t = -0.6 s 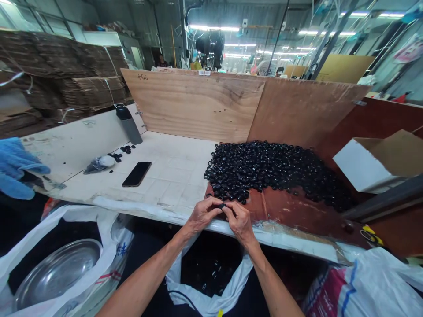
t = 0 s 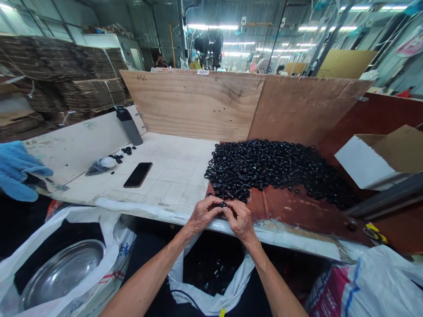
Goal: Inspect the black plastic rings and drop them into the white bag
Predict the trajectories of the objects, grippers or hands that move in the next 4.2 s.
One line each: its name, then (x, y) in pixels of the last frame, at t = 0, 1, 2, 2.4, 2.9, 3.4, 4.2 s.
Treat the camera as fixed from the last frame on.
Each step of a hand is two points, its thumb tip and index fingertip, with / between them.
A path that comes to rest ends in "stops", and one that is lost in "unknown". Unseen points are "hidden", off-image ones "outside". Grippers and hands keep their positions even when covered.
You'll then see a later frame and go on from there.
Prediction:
black plastic ring: (223, 204) (219, 209) (220, 213) hidden hidden hidden hidden
left hand: (222, 208)/(224, 203) (219, 212)/(220, 208) (214, 218)/(221, 214) (215, 207)/(215, 207) (223, 205)/(225, 199) (225, 201)/(225, 196) (228, 206)/(226, 200)
right hand: (226, 207)/(224, 212) (223, 212)/(221, 212) (221, 213)/(221, 216) (250, 206)/(247, 204) (239, 204)/(236, 199) (232, 205)/(231, 201) (231, 206)/(229, 203)

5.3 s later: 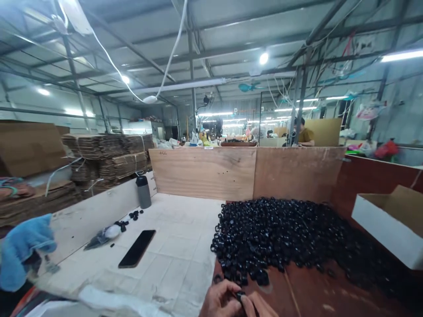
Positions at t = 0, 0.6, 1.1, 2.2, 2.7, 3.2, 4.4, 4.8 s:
black plastic ring: (240, 295) (240, 300) (242, 301) (242, 301) (235, 304) outside hidden hidden
small round black plastic piece: hidden hidden hidden hidden hidden outside outside (243, 304)
left hand: (243, 308)/(241, 298) (243, 306)/(242, 299) (243, 305)/(243, 296) (243, 306)/(243, 296) (235, 315)/(238, 309) outside outside (222, 290)/(224, 285)

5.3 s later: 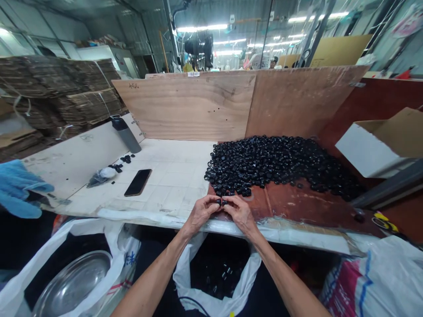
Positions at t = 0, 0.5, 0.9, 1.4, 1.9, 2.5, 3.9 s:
left hand: (221, 206)/(221, 200) (220, 206)/(222, 201) (221, 208)/(222, 203) (221, 209)/(223, 204) (220, 208)/(221, 203) (220, 209)/(221, 204) (227, 198)/(230, 197)
right hand: (225, 205)/(223, 200) (224, 206)/(223, 205) (226, 207)/(221, 205) (226, 203)/(224, 210) (223, 209)/(222, 210) (225, 208)/(223, 210) (235, 203)/(232, 202)

